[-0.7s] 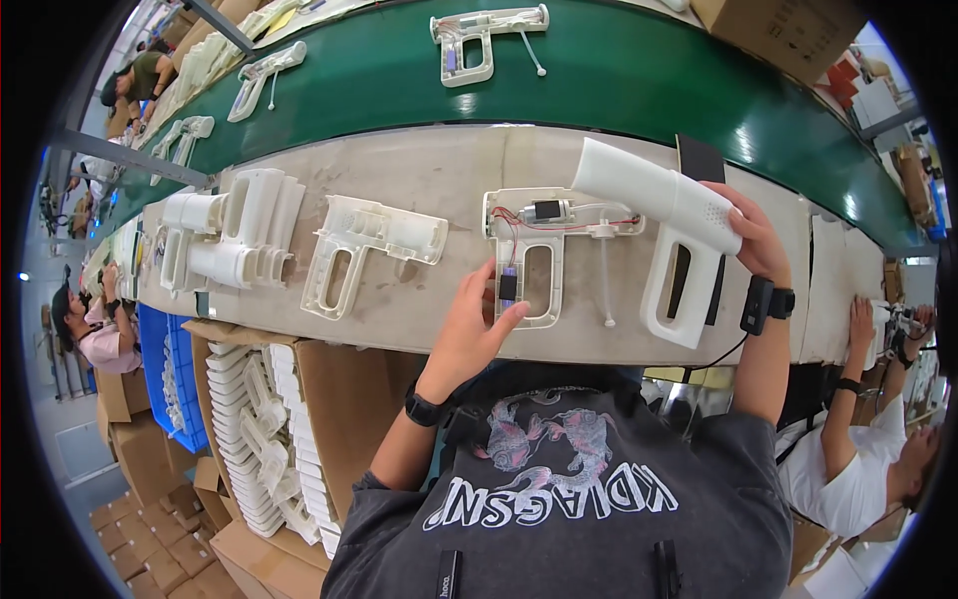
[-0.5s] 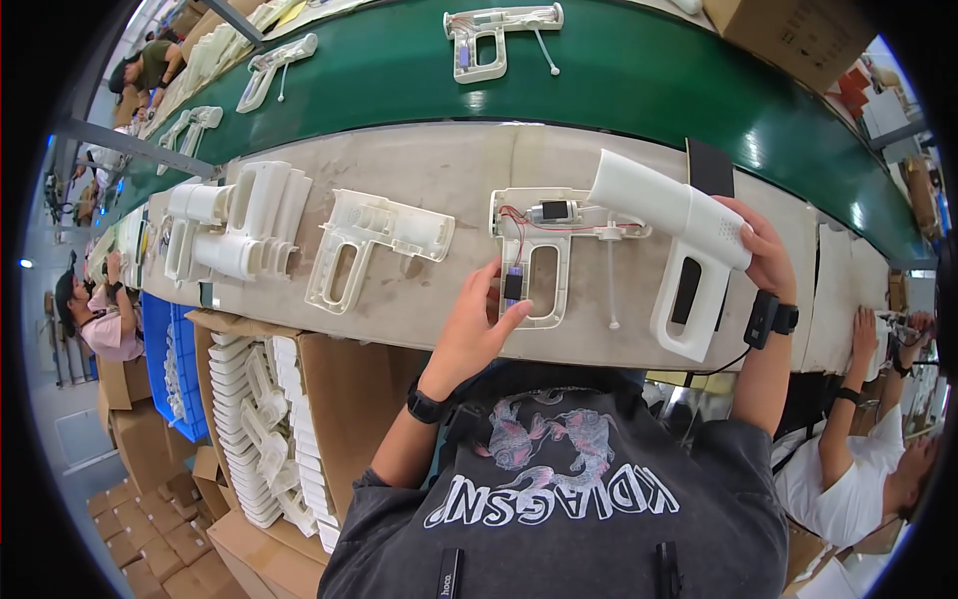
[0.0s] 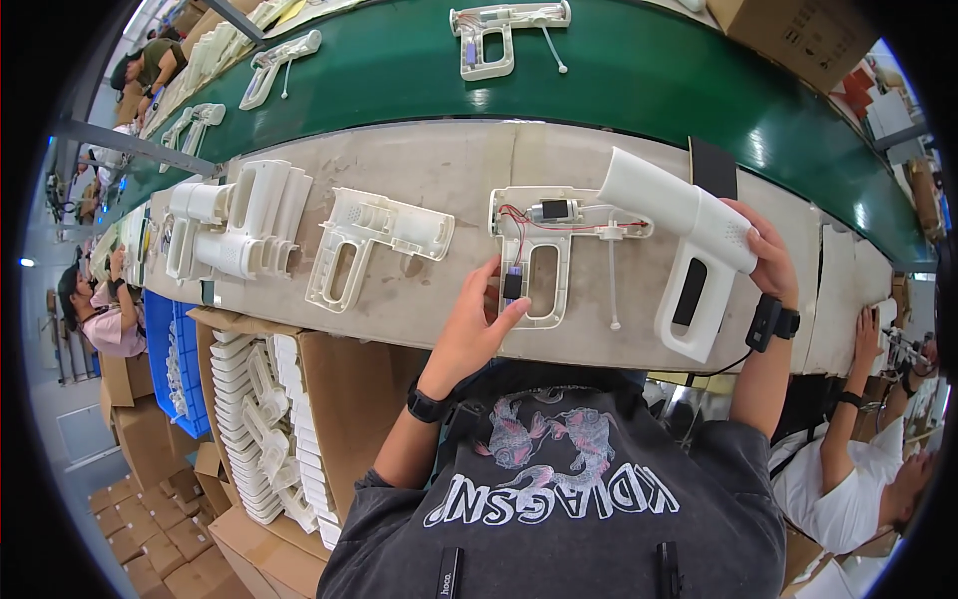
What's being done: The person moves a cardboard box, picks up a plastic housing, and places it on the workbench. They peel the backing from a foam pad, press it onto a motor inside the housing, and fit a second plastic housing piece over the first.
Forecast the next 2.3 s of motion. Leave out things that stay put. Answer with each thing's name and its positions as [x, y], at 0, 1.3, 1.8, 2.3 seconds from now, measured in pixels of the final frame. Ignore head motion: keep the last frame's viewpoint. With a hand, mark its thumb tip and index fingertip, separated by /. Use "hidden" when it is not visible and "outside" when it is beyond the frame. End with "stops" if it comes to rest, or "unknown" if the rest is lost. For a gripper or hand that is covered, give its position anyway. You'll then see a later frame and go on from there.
white plastic housing cover: [695, 229] [610, 247] [491, 196] [427, 187]
empty cream plastic housing half: [373, 232] [373, 232] [373, 232] [358, 262]
left hand: [525, 304]/[501, 260] [471, 281]/[454, 248] [355, 279]/[304, 267] [363, 314]/[355, 311]
right hand: [748, 230]/[718, 201] [670, 231]/[630, 202] [539, 176]/[520, 155] [467, 160]/[461, 144]

